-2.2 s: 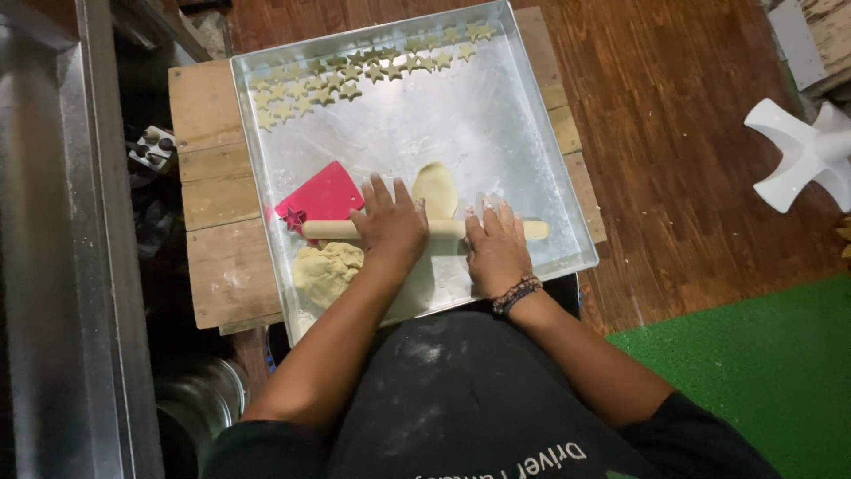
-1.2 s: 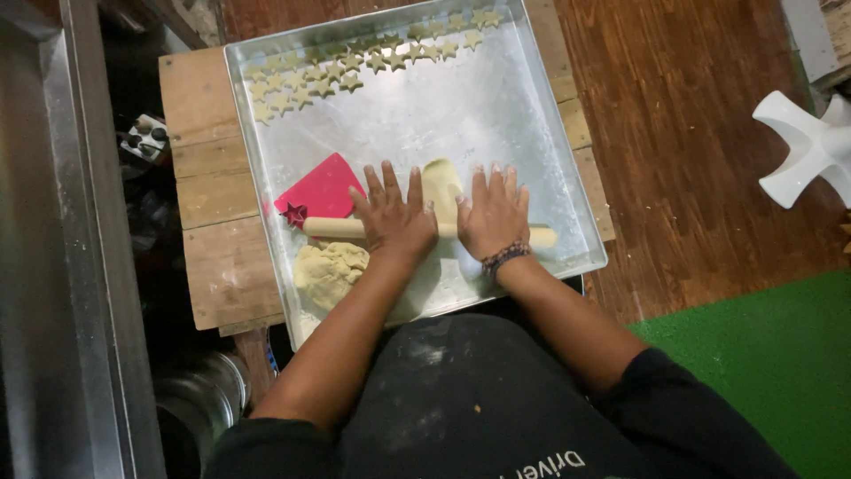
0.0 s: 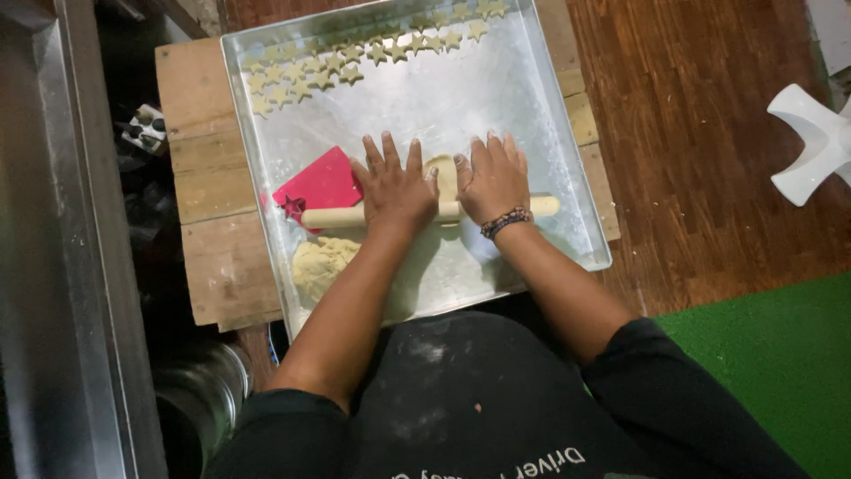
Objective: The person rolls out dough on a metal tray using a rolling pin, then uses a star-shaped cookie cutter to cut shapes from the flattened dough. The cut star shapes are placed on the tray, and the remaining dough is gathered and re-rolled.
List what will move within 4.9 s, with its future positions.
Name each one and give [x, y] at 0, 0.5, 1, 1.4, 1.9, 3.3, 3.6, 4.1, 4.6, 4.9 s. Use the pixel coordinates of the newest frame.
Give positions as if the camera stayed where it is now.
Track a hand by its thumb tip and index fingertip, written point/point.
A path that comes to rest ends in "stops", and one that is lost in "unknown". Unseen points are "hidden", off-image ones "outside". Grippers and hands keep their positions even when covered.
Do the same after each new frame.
wooden rolling pin: [433, 212] [433, 222] [432, 203] [430, 190] [430, 188] [425, 154] [424, 147] [423, 139] [422, 156] [423, 171]
left hand: [434, 170]/[414, 143] [439, 191]/[418, 163] [424, 152]/[407, 130] [422, 122]/[406, 106] [435, 152]/[416, 125] [425, 112]/[415, 75] [429, 100]/[415, 68] [417, 84]/[399, 53] [425, 124]/[400, 94] [431, 159]/[407, 128]
right hand: [456, 157]/[473, 141] [441, 198]/[465, 166] [454, 149]/[467, 127] [453, 123]/[472, 113] [463, 122]/[470, 114] [437, 103]/[455, 81] [438, 87]/[456, 67] [441, 73]/[457, 55] [437, 111]/[463, 85] [437, 146]/[460, 113]

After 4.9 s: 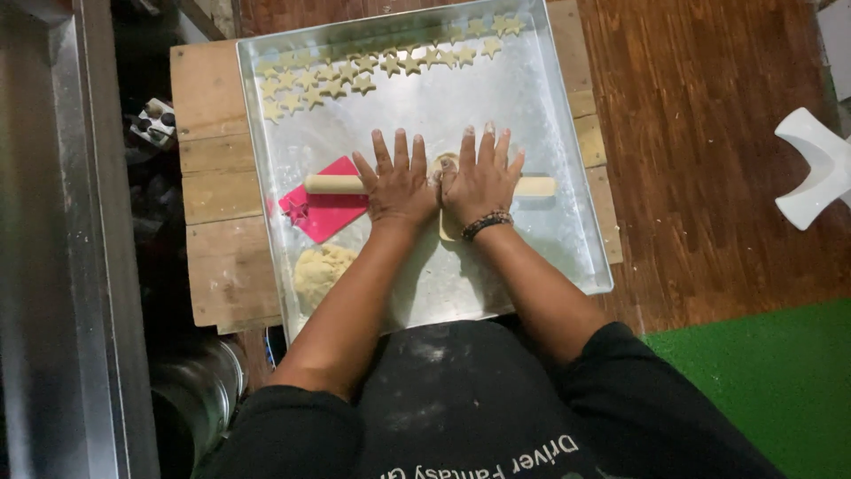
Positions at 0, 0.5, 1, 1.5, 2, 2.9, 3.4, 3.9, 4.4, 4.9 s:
wooden rolling pin: [431, 185] [429, 212] [432, 230] [430, 243] [429, 226] [428, 198] [429, 180] [429, 167] [427, 152] [429, 157]
left hand: [439, 174]/[417, 141] [440, 241]/[420, 198] [428, 208]/[420, 206] [438, 221]/[417, 184] [438, 185]/[422, 152] [435, 164]/[411, 133] [426, 124]/[407, 96] [423, 125]/[403, 94] [415, 90]/[392, 65] [417, 100]/[394, 79]
right hand: [445, 161]/[471, 130] [446, 228]/[470, 188] [457, 257]/[470, 226] [461, 230]/[473, 203] [454, 180]/[477, 154] [439, 157]/[458, 119] [450, 148]/[467, 112] [451, 107]/[468, 80] [446, 76]/[462, 58] [444, 89]/[468, 66]

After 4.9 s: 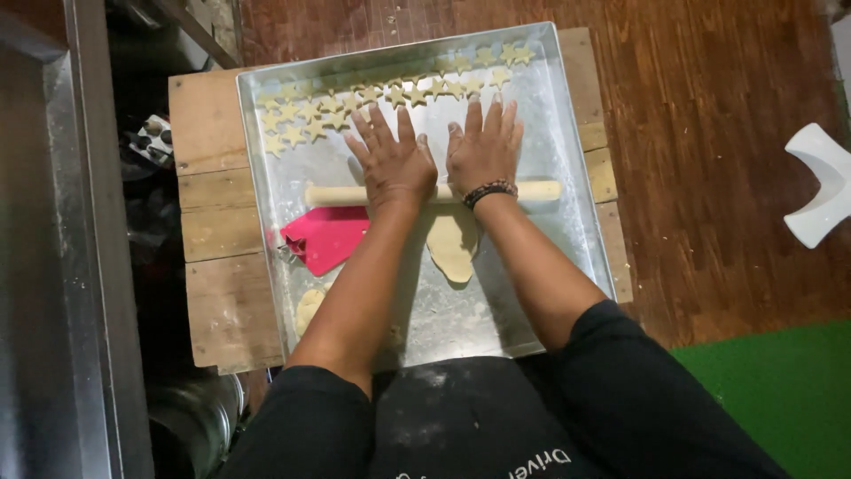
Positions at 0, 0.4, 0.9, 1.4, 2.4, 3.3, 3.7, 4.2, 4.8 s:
wooden rolling pin: [435, 193] [433, 216] [432, 232] [434, 219] [433, 186] [433, 207] [432, 201] [434, 202] [430, 231]
left hand: [423, 137]/[400, 113] [431, 186]/[412, 158] [437, 220]/[415, 188] [431, 186]/[411, 161] [425, 118]/[398, 102] [430, 174]/[408, 154] [428, 165]/[408, 146] [433, 169]/[411, 150] [432, 232]/[413, 195]
right hand: [451, 126]/[476, 101] [456, 175]/[482, 143] [477, 204]/[482, 174] [478, 182]/[485, 149] [467, 119]/[479, 102] [462, 181]/[475, 147] [467, 173]/[481, 138] [469, 169]/[476, 144] [465, 232]/[483, 201]

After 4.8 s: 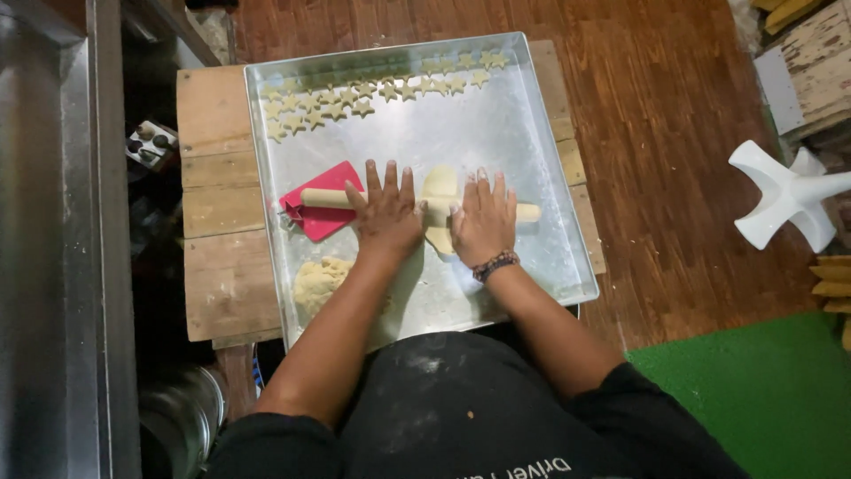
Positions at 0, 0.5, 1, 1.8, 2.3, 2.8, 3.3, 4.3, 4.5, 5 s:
wooden rolling pin: [423, 205] [424, 205] [422, 201] [424, 226] [535, 162] [540, 166] [541, 166] [542, 162] [526, 159] [480, 194]
star-shaped metal cookie cutter: [291, 216] [291, 216] [291, 216] [294, 214] [295, 213] [370, 201] [436, 191] [445, 176] stops
left hand: [426, 203]/[407, 173] [424, 199]/[408, 170] [432, 206]/[409, 169] [311, 222]/[301, 209] [297, 224]/[302, 215] [351, 225]/[356, 214] [428, 199]/[428, 183] [434, 180]/[440, 166] [435, 180]/[434, 151] [444, 147]/[431, 125]
right hand: [455, 205]/[470, 178] [450, 208]/[468, 176] [448, 204]/[468, 175] [462, 257]/[461, 235] [536, 231]/[547, 215] [532, 241]/[549, 209] [527, 227]/[543, 201] [534, 222]/[554, 197] [533, 222]/[547, 201] [499, 226]/[498, 202]

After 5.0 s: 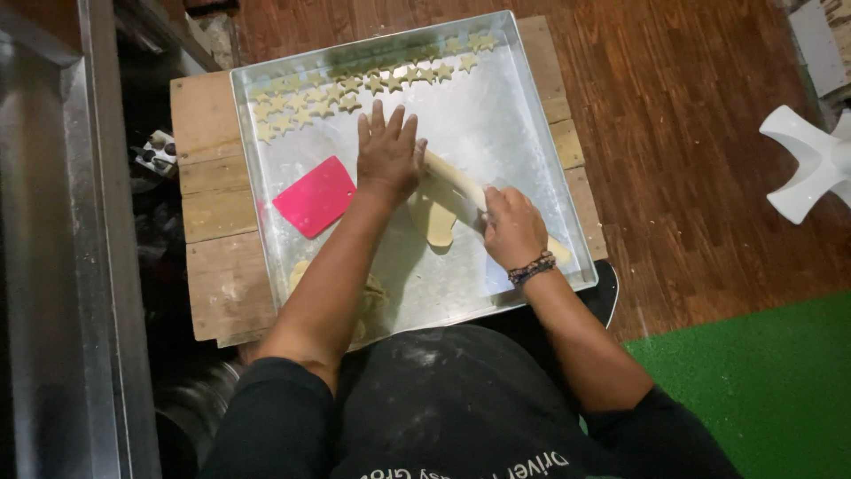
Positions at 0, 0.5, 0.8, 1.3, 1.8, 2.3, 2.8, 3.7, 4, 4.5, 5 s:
wooden rolling pin: [467, 186] [469, 181] [468, 189] [467, 188] [467, 185] [472, 179] [478, 159] [473, 155] stops
star-shaped metal cookie cutter: [434, 165] [434, 165] [434, 165] [434, 165] [432, 167] [430, 170] [428, 172] [415, 198] [416, 194] stops
left hand: [426, 140]/[414, 118] [434, 137]/[418, 120] [425, 154]/[409, 135] [424, 157]/[408, 135] [426, 152]/[411, 129] [443, 129]/[426, 110] [428, 187]/[418, 161] [403, 204]/[404, 189] stops
right hand: [488, 218]/[485, 193] [493, 204]/[487, 183] [489, 210]/[480, 191] [485, 209]/[484, 188] [486, 204]/[484, 186] [485, 191]/[490, 183] [493, 182]/[498, 189] stops

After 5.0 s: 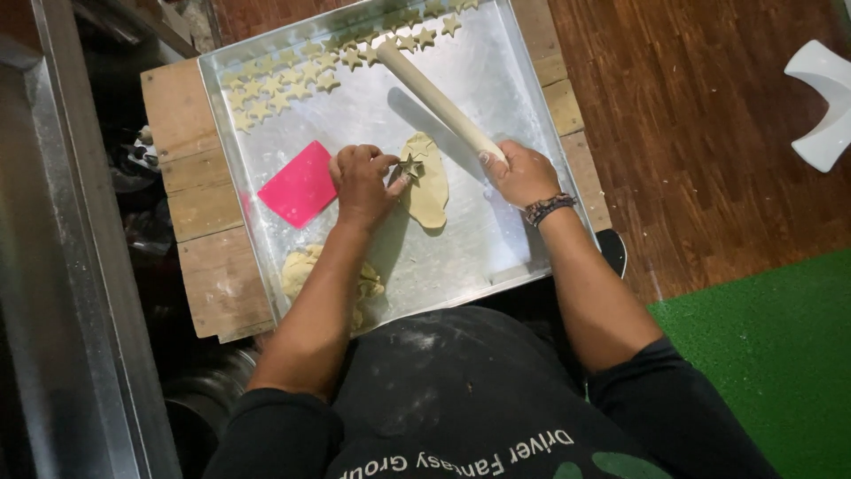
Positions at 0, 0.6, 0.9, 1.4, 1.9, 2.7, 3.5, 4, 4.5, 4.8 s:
wooden rolling pin: [461, 125] [460, 125] [457, 128] [450, 142] [450, 141] [450, 170] [455, 175] [453, 175] [456, 172] [449, 189]
left hand: [401, 179]/[395, 165] [400, 179]/[393, 163] [356, 172]/[357, 153] [383, 173]/[392, 163] [390, 174]/[398, 167] [428, 115]/[413, 104] [419, 129]/[411, 103] [419, 127]/[411, 98] [422, 122]/[412, 96] [408, 142]/[406, 116]
right hand: [485, 154]/[490, 159] [483, 154]/[488, 160] [482, 158]/[486, 161] [474, 170]/[482, 174] [473, 168]/[482, 172] [470, 191]/[476, 192] [463, 196]/[471, 163] [464, 185]/[476, 158] [474, 174]/[481, 148] [452, 202]/[463, 168]

